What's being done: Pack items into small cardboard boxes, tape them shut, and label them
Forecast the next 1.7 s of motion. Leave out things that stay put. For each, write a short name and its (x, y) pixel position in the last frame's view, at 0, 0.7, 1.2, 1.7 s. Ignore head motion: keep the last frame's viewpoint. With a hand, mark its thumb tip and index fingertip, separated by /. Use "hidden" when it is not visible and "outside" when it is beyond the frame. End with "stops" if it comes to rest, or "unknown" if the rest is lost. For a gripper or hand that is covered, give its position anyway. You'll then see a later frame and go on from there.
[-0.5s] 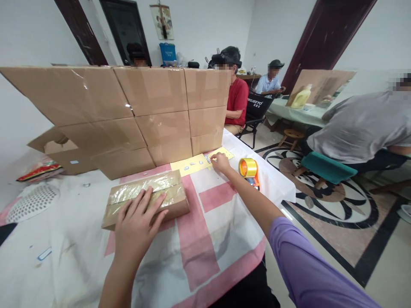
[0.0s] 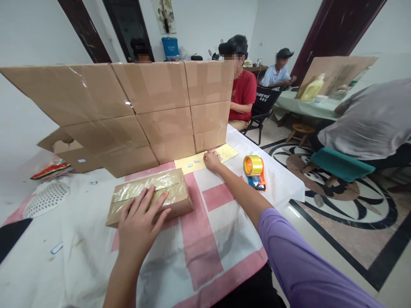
small white label sticker: (206, 154) (190, 185) (190, 190) (188, 189)
right hand: (206, 161)/(203, 162) (191, 183)/(191, 182) (189, 190)/(191, 182) (189, 189)/(188, 189)

